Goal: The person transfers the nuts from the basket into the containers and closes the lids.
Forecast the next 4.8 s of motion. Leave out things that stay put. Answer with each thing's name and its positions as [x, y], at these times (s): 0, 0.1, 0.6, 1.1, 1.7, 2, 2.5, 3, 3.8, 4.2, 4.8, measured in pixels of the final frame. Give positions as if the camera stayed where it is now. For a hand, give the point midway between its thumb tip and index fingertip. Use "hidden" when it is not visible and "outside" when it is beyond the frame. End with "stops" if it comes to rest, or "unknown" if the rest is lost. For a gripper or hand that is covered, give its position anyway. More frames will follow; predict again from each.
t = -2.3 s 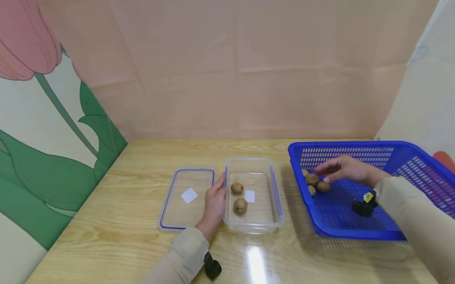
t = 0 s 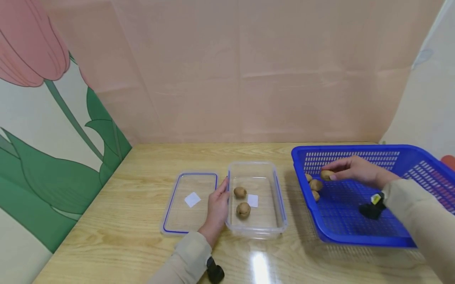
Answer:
brown walnut: [328, 175] [327, 173] [321, 164] [310, 157] [288, 159] [275, 160] [253, 171] [241, 186] [240, 200] stops
right hand: [336, 175] [336, 172] [329, 163] [318, 156] [297, 156] [283, 157] [261, 168] [249, 183] [244, 184] [248, 173] [277, 157]

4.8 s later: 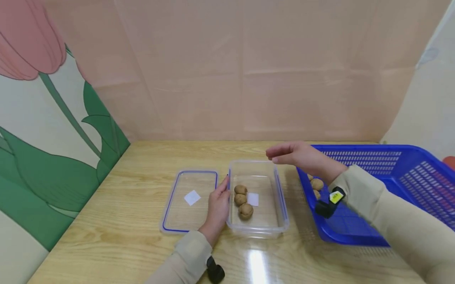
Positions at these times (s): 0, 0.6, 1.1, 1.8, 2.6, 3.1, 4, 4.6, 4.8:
brown walnut: [317, 195] [317, 195] [317, 195] [315, 193] [315, 193] [315, 192] [316, 186] [320, 166] [319, 161]
right hand: [278, 156] [307, 158] [321, 175] [319, 191] [319, 194] [320, 195] [323, 185] [329, 164] [328, 158]

